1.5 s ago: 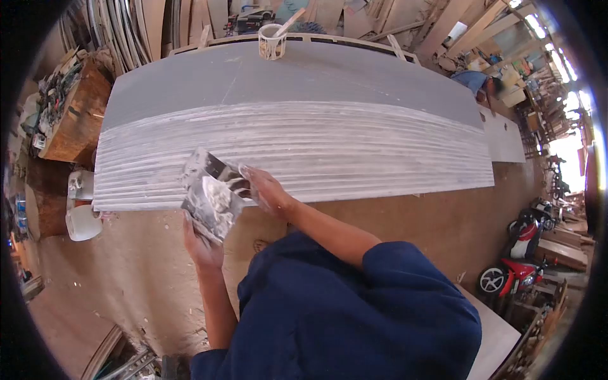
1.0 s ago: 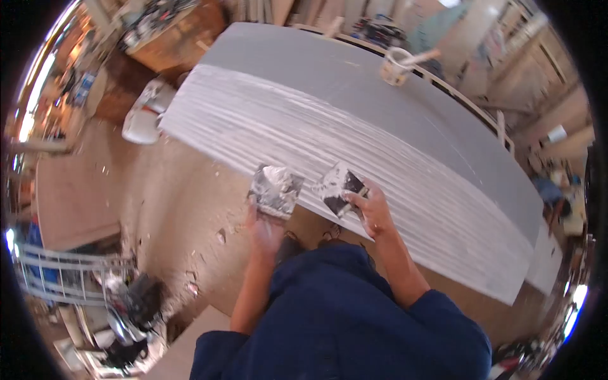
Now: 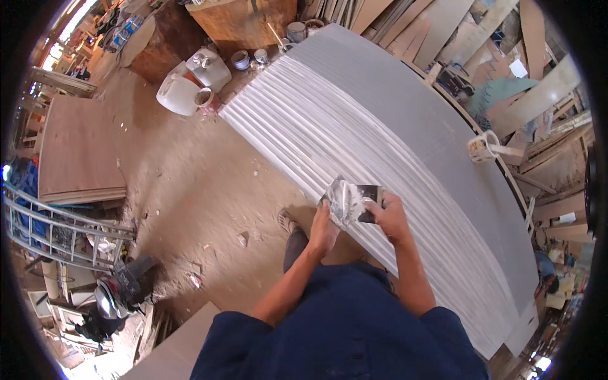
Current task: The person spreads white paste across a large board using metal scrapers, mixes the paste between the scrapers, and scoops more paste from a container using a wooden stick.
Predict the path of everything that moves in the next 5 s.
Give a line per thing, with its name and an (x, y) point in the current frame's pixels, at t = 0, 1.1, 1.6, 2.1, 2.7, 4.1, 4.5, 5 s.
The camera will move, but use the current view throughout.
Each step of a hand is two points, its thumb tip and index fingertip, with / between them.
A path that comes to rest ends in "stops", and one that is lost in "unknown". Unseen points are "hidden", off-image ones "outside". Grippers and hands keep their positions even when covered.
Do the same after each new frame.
wide silver metal scraper: (338, 202) (193, 89) (204, 67) (206, 64) (208, 65) (204, 60) (206, 60) (213, 67)
dark metal scraper: (365, 203) (269, 92) (264, 72) (261, 76) (261, 74) (260, 77) (268, 81) (275, 89)
left hand: (324, 200)/(337, 190) (175, 88)/(190, 85) (190, 62)/(204, 63) (195, 58)/(207, 59) (196, 58)/(208, 60) (196, 56)/(206, 57) (198, 55)/(208, 57) (205, 61)/(215, 64)
right hand: (366, 201)/(365, 197) (269, 93)/(270, 94) (263, 77)/(264, 72) (260, 81)/(263, 76) (260, 79)/(262, 75) (261, 81)/(262, 78) (267, 85)/(268, 81) (276, 95)/(278, 89)

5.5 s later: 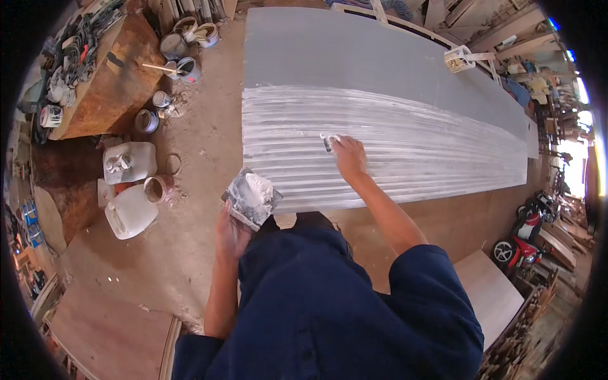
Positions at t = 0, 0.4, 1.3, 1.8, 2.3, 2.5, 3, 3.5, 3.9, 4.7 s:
wide silver metal scraper: (252, 199) (280, 196) (314, 173) (370, 184) (406, 191) (414, 194) (436, 185) (444, 180) (433, 192) (336, 272)
dark metal scraper: (330, 142) (359, 140) (405, 146) (425, 148) (442, 152) (447, 154) (462, 154) (470, 155) (427, 156) (309, 265)
left hand: (225, 201)/(242, 188) (255, 198)/(270, 186) (294, 169)/(305, 163) (356, 180)/(362, 173) (398, 188)/(397, 181) (408, 190)/(406, 183) (432, 179)/(428, 173) (440, 173)/(437, 172) (419, 188)/(424, 186) (323, 285)/(329, 273)
right hand: (340, 149)/(332, 139) (365, 149)/(358, 138) (409, 155)/(404, 142) (430, 159)/(427, 145) (446, 161)/(444, 148) (450, 162)/(449, 150) (466, 162)/(464, 151) (472, 162)/(471, 152) (434, 165)/(430, 163) (269, 132)/(247, 137)

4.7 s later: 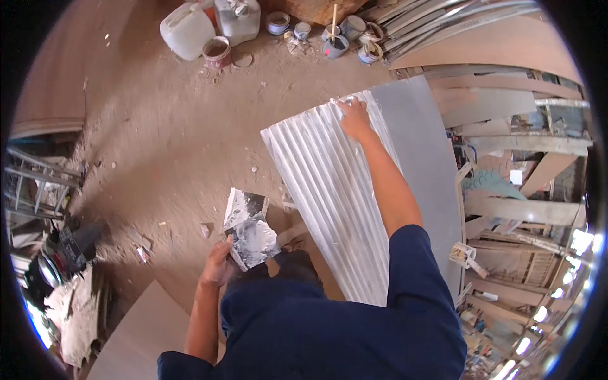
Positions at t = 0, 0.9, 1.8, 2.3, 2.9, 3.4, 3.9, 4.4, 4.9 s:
wide silver metal scraper: (253, 244) (309, 297) (323, 348) (327, 365) (347, 368) (366, 374) (371, 375) stops
dark metal scraper: (245, 208) (301, 270) (317, 334) (321, 355) (345, 358) (366, 367) (373, 367) stops
left hand: (229, 237)/(245, 237) (289, 295)/(300, 292) (308, 352)/(315, 343) (314, 369)/(320, 362) (337, 373)/(341, 364) (358, 377)/(362, 372) (365, 379)/(368, 373) stops
right hand: (348, 118)/(334, 102) (376, 172)/(364, 163) (401, 258)/(393, 251) (408, 286)/(401, 281) (414, 313)/(407, 308) (415, 327)/(409, 325) (413, 336)/(409, 333) (410, 344)/(407, 340) (408, 339)/(409, 334)

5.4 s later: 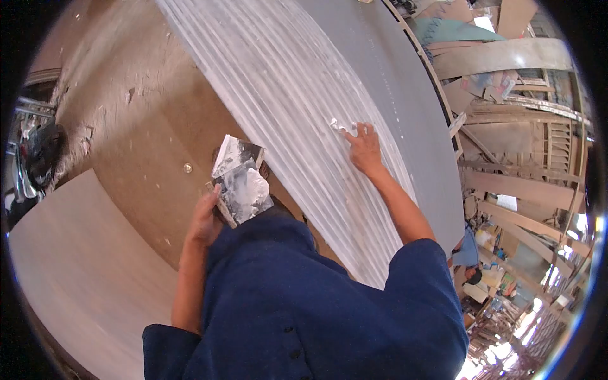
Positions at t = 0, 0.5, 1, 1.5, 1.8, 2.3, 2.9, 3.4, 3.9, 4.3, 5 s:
wide silver metal scraper: (243, 194) (242, 202) (248, 229) (268, 261) (280, 268) (314, 283) (347, 262) (319, 244) (226, 221) (182, 228) (171, 187)
dark metal scraper: (237, 153) (236, 164) (236, 196) (258, 232) (271, 241) (310, 259) (342, 249) (304, 227) (197, 199) (152, 210) (142, 163)
left hand: (216, 185)/(234, 184) (217, 196)/(234, 195) (222, 228)/(237, 221) (246, 261)/(259, 254) (259, 269)/(270, 262) (295, 284)/(306, 275) (331, 270)/(341, 252) (300, 249)/(314, 232) (194, 229)/(211, 205) (155, 240)/(168, 211) (146, 199)/(161, 175)
right hand: (356, 146)/(345, 131) (370, 160)/(356, 148) (386, 179)/(373, 165) (394, 201)/(382, 187) (396, 214)/(386, 200) (402, 236)/(400, 222) (367, 292)/(365, 278) (334, 267)/(329, 249) (277, 246)/(265, 217) (240, 248)/(219, 211) (220, 189)/(225, 187)

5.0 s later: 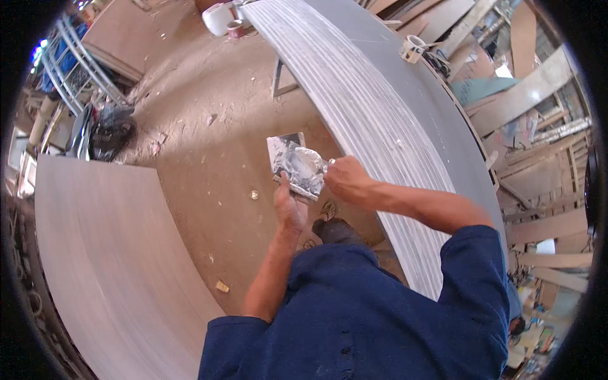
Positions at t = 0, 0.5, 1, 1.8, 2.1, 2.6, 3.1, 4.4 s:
wide silver metal scraper: (302, 170) (311, 136) (335, 148) (347, 132) (338, 117) (276, 71) (218, 55) outside
dark metal scraper: (284, 146) (298, 109) (334, 120) (429, 199) (411, 169) (363, 91) (308, 30) outside
left hand: (280, 172)/(293, 162) (286, 135)/(301, 127) (309, 132)/(324, 131) (335, 114)/(347, 121) (325, 99)/(337, 106) (259, 60)/(274, 65) (204, 50)/(217, 51) outside
right hand: (338, 182)/(341, 182) (354, 133)/(349, 141) (354, 129)/(344, 127) (429, 199)/(432, 203) (413, 171)/(417, 175) (363, 90)/(367, 95) (309, 28)/(315, 34) outside

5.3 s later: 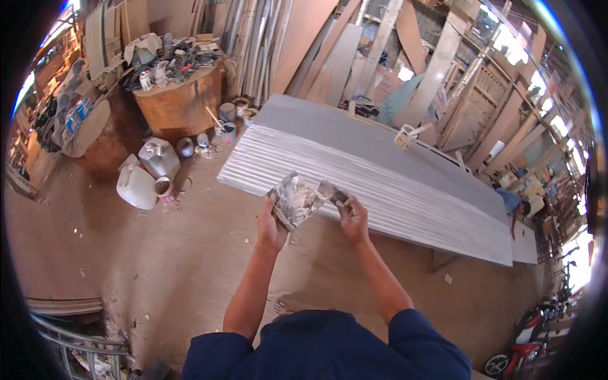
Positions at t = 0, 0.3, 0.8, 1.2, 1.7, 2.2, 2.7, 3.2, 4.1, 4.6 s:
wide silver metal scraper: (295, 200) (350, 227) (432, 267) (465, 305) (488, 326) (500, 307) (501, 283) (514, 271) (520, 272) (506, 272)
dark metal scraper: (333, 194) (383, 217) (451, 276) (475, 324) (476, 350) (492, 321) (509, 294) (518, 277) stops
left hand: (273, 196)/(285, 188) (330, 215)/(341, 212) (423, 255)/(430, 254) (464, 293)/(469, 294) (487, 318)/(489, 321) (502, 301)/(500, 305) (507, 276)/(504, 280) (513, 265)/(514, 265) (522, 269)/(520, 267) (505, 267)/(505, 267)
right hand: (340, 206)/(339, 196) (381, 223)/(385, 210) (449, 282)/(454, 271) (472, 331)/(478, 323) (475, 352)/(476, 351) (492, 321)/(493, 320) (508, 297)/(510, 294) (516, 283)/(519, 276) (520, 283)/(521, 277) (523, 282)/(520, 278)

